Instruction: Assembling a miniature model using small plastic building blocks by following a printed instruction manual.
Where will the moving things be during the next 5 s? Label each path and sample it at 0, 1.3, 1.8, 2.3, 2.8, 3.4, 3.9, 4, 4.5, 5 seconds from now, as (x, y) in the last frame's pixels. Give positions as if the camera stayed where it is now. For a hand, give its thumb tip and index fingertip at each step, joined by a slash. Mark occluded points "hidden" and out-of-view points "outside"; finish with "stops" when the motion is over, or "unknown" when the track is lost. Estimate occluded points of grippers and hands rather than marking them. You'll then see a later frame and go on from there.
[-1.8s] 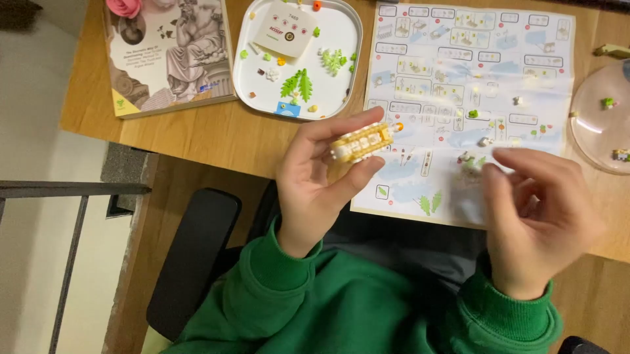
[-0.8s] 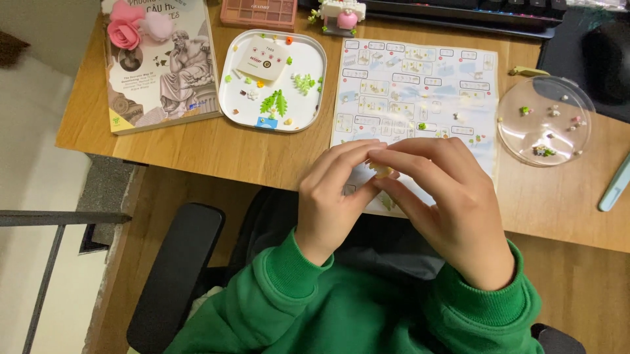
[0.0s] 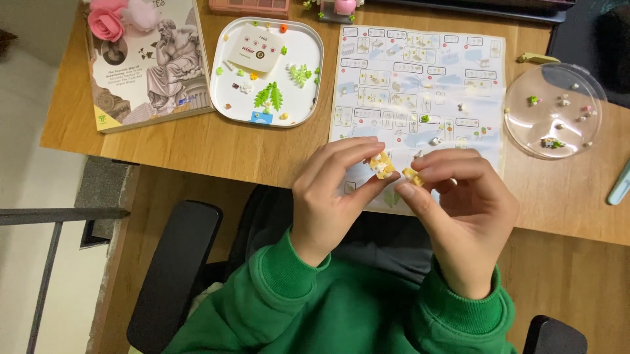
yellow and white block model: (382, 165) (385, 175) (383, 177) (386, 169) (375, 167) (375, 174) (379, 174) (380, 174) (381, 179) (388, 185)
small yellow and white block section: (412, 176) (400, 170) (405, 171) (406, 165) (397, 169) (404, 162) (404, 164) (405, 164) (400, 172) (397, 186)
left hand: (390, 171)/(378, 149) (391, 178)/(388, 148) (392, 181)/(385, 152) (391, 177)/(382, 166) (378, 171)/(367, 161) (383, 178)/(374, 167) (385, 180)/(376, 169) (385, 181)/(375, 170) (382, 186)/(374, 176) (386, 196)/(386, 169)
right hand: (401, 182)/(425, 179) (409, 176)/(409, 162) (413, 179)/(416, 163) (412, 177)/(416, 163) (401, 184)/(412, 172) (411, 174)/(417, 161) (418, 172)/(411, 157) (419, 174)/(412, 159) (407, 183)/(410, 173) (396, 197)/(405, 172)

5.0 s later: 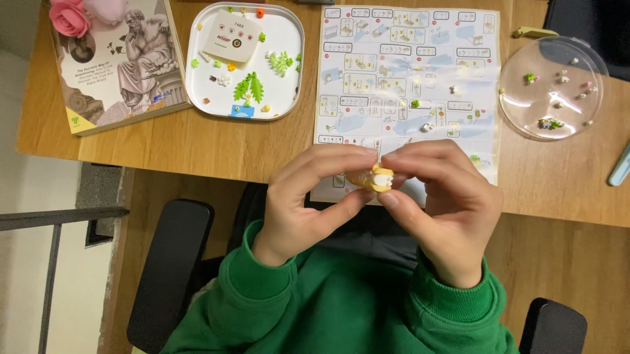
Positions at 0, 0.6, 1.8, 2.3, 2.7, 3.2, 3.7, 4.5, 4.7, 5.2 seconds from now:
yellow and white block model: (374, 178) (372, 184) (272, 124) (266, 118) (280, 115) (307, 120) (321, 134) (353, 162) (357, 165) (360, 169)
left hand: (372, 190)/(370, 162) (361, 194)/(369, 165) (253, 129)/(248, 91) (244, 130)/(243, 100) (263, 137)/(251, 114) (291, 138)/(288, 108) (305, 151)/(307, 119) (333, 171)/(327, 138) (337, 176)/(331, 145) (343, 181)/(336, 150)
right hand: (383, 190)/(391, 163) (377, 192)/(386, 169) (392, 177)/(400, 152) (392, 172)/(393, 151) (398, 170)/(398, 151) (398, 166)/(399, 150) (401, 164)/(402, 150) (338, 174)/(361, 143) (343, 172)/(360, 148) (349, 173)/(365, 154)

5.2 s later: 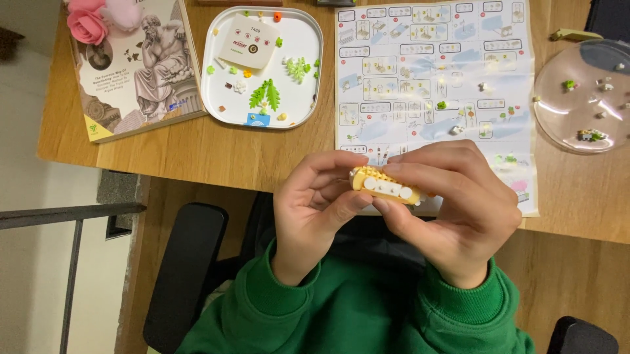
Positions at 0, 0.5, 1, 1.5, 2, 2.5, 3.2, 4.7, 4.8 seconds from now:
yellow and white block model: (385, 185) (388, 187) (392, 194) (385, 188) (349, 156) (328, 152) (316, 135) (297, 126) (297, 125)
small white block cluster: (436, 149) (436, 149) (436, 149) (436, 149) (436, 149) (436, 149) (453, 153) (425, 152) (424, 151)
left hand: (367, 197)/(357, 164) (365, 196)/(364, 162) (360, 195)/(366, 172) (375, 202)/(364, 166) (341, 169)/(330, 144) (312, 159)/(307, 134) (302, 149)/(286, 119) (286, 144)/(267, 116) (286, 144)/(266, 116)
right hand: (373, 190)/(391, 170) (376, 192)/(395, 166) (373, 195)/(386, 174) (375, 191)/(391, 167) (458, 172)/(448, 157) (474, 141)/(470, 119) (471, 155)/(466, 150) (426, 155)/(431, 149) (424, 154)/(430, 148)

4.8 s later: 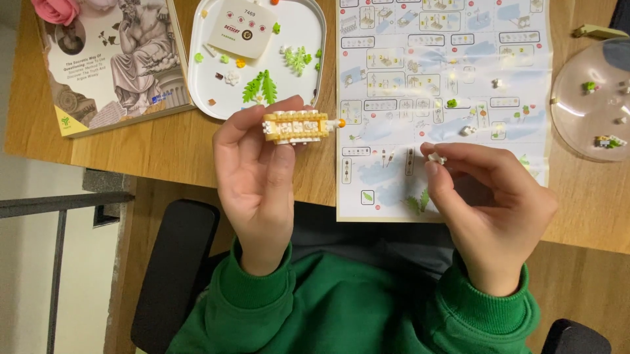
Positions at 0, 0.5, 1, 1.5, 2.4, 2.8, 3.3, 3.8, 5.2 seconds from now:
yellow and white block model: (295, 127) (298, 126) (317, 134) (309, 133) (305, 131) (305, 130) (305, 132) (307, 132) (373, 183)
small white block cluster: (436, 158) (437, 153) (430, 150) (436, 148) (439, 150) (447, 149) (471, 155) (533, 171) (448, 201)
left hand: (284, 148)/(261, 116) (285, 147)/(266, 115) (307, 153)/(294, 123) (295, 150)/(288, 129) (292, 148)/(280, 123) (291, 149)/(277, 124) (291, 149)/(276, 126) (291, 151)/(278, 124) (364, 199)/(355, 167)
right hand: (433, 159)/(440, 153) (441, 154)/(444, 146) (435, 150)/(436, 142) (443, 147)/(446, 137) (451, 148)/(449, 145) (460, 151)/(458, 146) (481, 156)/(484, 146) (537, 174)/(544, 156) (434, 207)/(444, 187)

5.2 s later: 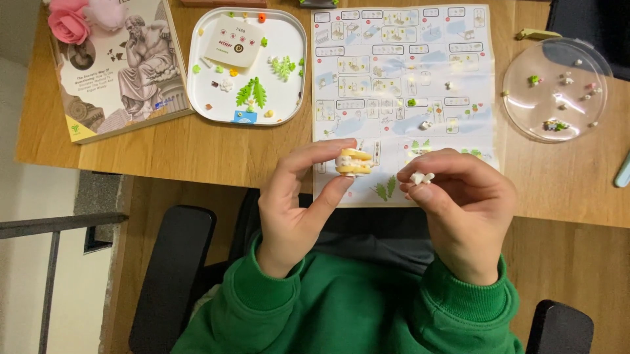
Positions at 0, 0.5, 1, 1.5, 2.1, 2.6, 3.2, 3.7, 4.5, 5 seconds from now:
yellow and white block model: (354, 162) (344, 158) (351, 169) (366, 189) (358, 198) (362, 198) (365, 203) (372, 206) (374, 199) (359, 182)
small white block cluster: (421, 178) (444, 178) (429, 180) (382, 187) (369, 193) (372, 194) (378, 201) (383, 202) (382, 195) (361, 162)
left hand: (347, 177)/(338, 148) (338, 173)/(328, 147) (348, 184)/(336, 162) (359, 204)/(354, 178) (355, 209)/(350, 193) (361, 211)/(354, 197) (367, 210)/(361, 201) (373, 214)/(365, 203) (373, 208)/(367, 196) (352, 185)/(346, 168)
right hand: (410, 185)/(418, 168) (437, 187)/(447, 169) (431, 184)/(423, 173) (385, 193)/(387, 167) (377, 196)/(375, 171) (382, 192)/(375, 172) (387, 196)/(381, 181) (390, 200)/(386, 181) (390, 192)/(381, 174) (363, 207)/(385, 156)

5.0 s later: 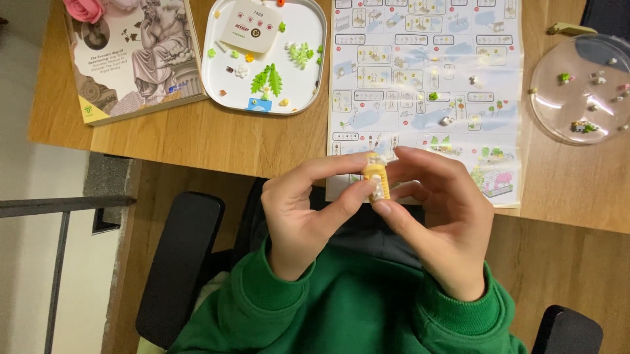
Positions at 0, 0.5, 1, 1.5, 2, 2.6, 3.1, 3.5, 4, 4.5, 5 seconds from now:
yellow and white block model: (376, 178) (381, 186) (375, 173) (298, 135) (288, 129) (303, 130) (325, 142) (342, 153) (343, 157) (343, 163) (352, 170)
small white block cluster: (380, 157) (392, 172) (391, 162) (310, 114) (269, 101) (270, 122) (293, 144) (312, 151) (314, 154) (314, 159) (326, 167)
small white block cluster: (446, 121) (446, 121) (446, 121) (446, 121) (446, 121) (446, 121) (451, 141) (412, 163) (407, 169) (412, 169) (403, 178)
left hand: (369, 180)/(365, 163) (367, 188)/(368, 177) (364, 185)/(364, 156) (280, 143)/(280, 106) (272, 136)/(255, 93) (292, 147)/(285, 107) (320, 163)/(310, 124) (332, 171)/(331, 138) (335, 173)/(333, 138) (342, 179)/(337, 142) (351, 187)/(346, 150)
right hand: (378, 204)/(404, 152) (382, 207)/(392, 169) (364, 206)/(390, 164) (450, 148)/(459, 128) (452, 149)/(460, 132) (449, 134)/(458, 113) (456, 139)/(453, 142) (419, 168)/(412, 152) (405, 170)/(416, 160) (413, 170)/(415, 158) (406, 180)/(406, 165)

